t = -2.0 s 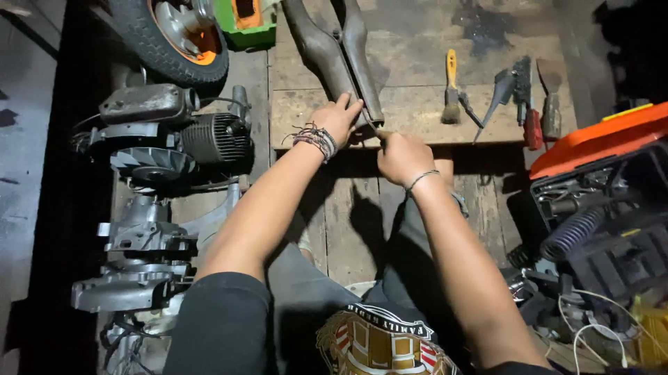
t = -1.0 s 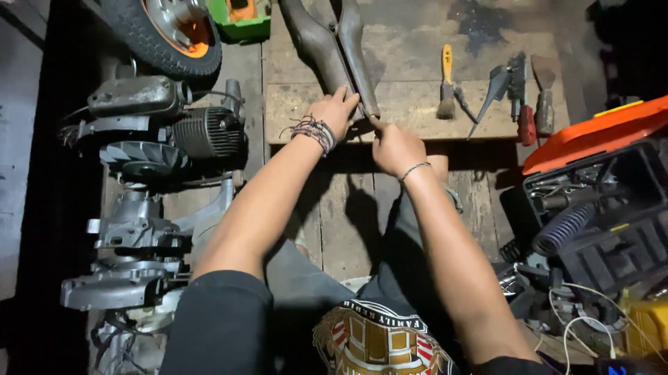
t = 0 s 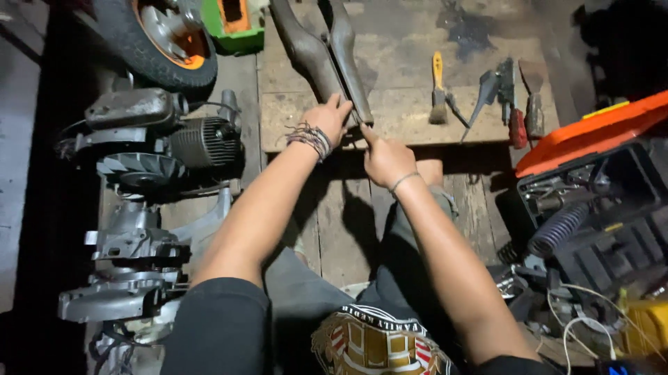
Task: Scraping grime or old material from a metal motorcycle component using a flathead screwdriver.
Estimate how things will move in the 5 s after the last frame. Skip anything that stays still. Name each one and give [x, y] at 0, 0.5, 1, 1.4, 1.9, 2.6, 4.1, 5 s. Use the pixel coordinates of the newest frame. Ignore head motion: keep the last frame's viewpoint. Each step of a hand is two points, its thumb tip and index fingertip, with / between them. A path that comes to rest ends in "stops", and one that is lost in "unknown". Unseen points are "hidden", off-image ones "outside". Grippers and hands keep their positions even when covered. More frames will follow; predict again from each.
right hand: [367, 152]/[362, 130] [367, 154]/[363, 130] [366, 154]/[361, 130] [366, 150]/[362, 127] [358, 147]/[368, 141] [358, 142]/[369, 136] [361, 142]/[368, 136] [366, 147]/[359, 126]

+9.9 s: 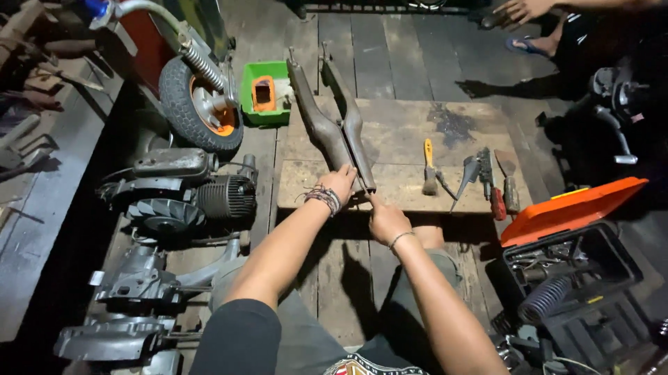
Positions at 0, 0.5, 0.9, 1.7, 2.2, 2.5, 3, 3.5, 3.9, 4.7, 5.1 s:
right hand: [371, 217]/[368, 198] [368, 208]/[369, 195] [368, 210]/[368, 193] [376, 216]/[370, 197] [373, 212]/[368, 193] [372, 211]/[366, 192] [372, 214]/[367, 193] [373, 210]/[368, 193] [370, 206]/[366, 191] [369, 203]/[364, 188] [371, 209]/[366, 191]

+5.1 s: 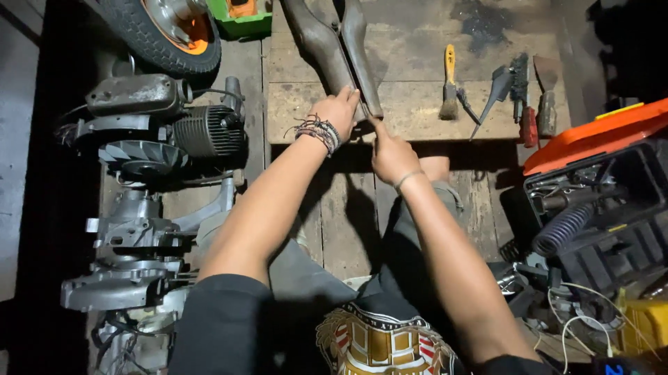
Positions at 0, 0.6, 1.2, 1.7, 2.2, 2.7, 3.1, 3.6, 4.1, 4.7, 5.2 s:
right hand: [375, 145]/[370, 121] [379, 153]/[370, 122] [383, 153]/[369, 124] [389, 156]/[375, 128] [382, 149]/[370, 122] [384, 156]/[371, 129] [379, 151]/[368, 122] [382, 156]/[371, 127] [378, 150]/[370, 123] stops

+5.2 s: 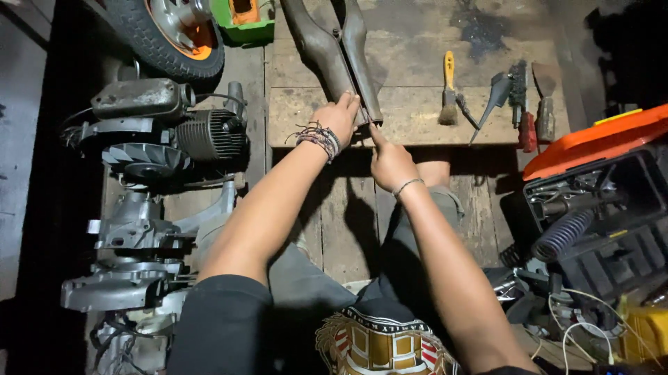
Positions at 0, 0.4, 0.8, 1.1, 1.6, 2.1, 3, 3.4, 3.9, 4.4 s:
flathead screwdriver with dark handle: [371, 123] [367, 123] [368, 120] [365, 121] [370, 122] [365, 126] [363, 114] [356, 116] [410, 130] [399, 120]
right hand: [378, 150]/[372, 127] [375, 150]/[370, 124] [373, 152]/[371, 125] [365, 153]/[368, 128] [372, 149]/[370, 124] [373, 159]/[371, 131] [363, 146]/[371, 138] [367, 148]/[369, 125] [407, 155]/[412, 125] [398, 135]/[402, 123]

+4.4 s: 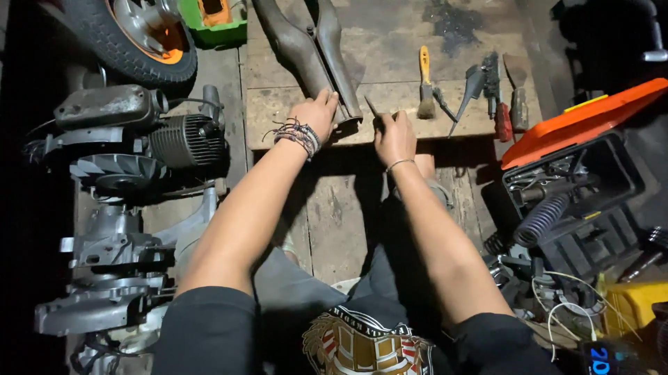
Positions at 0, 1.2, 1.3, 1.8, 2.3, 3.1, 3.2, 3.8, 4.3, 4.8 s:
flathead screwdriver with dark handle: [377, 117] [365, 125] stops
yellow-handled paintbrush: [425, 82] [425, 82] [411, 101] [398, 94] [353, 141] [356, 137] [340, 128] [333, 125] [347, 124] [344, 151]
left hand: [334, 127]/[334, 95] [334, 125]/[337, 95] [335, 126]/[336, 94] [314, 125]/[313, 100] [288, 125]/[276, 122] [286, 127]/[276, 126] [285, 125]/[275, 125] [286, 124]/[276, 124] [280, 120]/[273, 121] [288, 124]/[280, 122]
right hand: [379, 131]/[381, 119] [420, 122]/[431, 115] [420, 123]/[430, 117] [386, 119]/[396, 108] [358, 128]/[368, 124] [357, 111]/[366, 110] [349, 106]/[352, 105] [339, 108]/[347, 106] [346, 103]/[364, 89] [352, 130]/[359, 129]

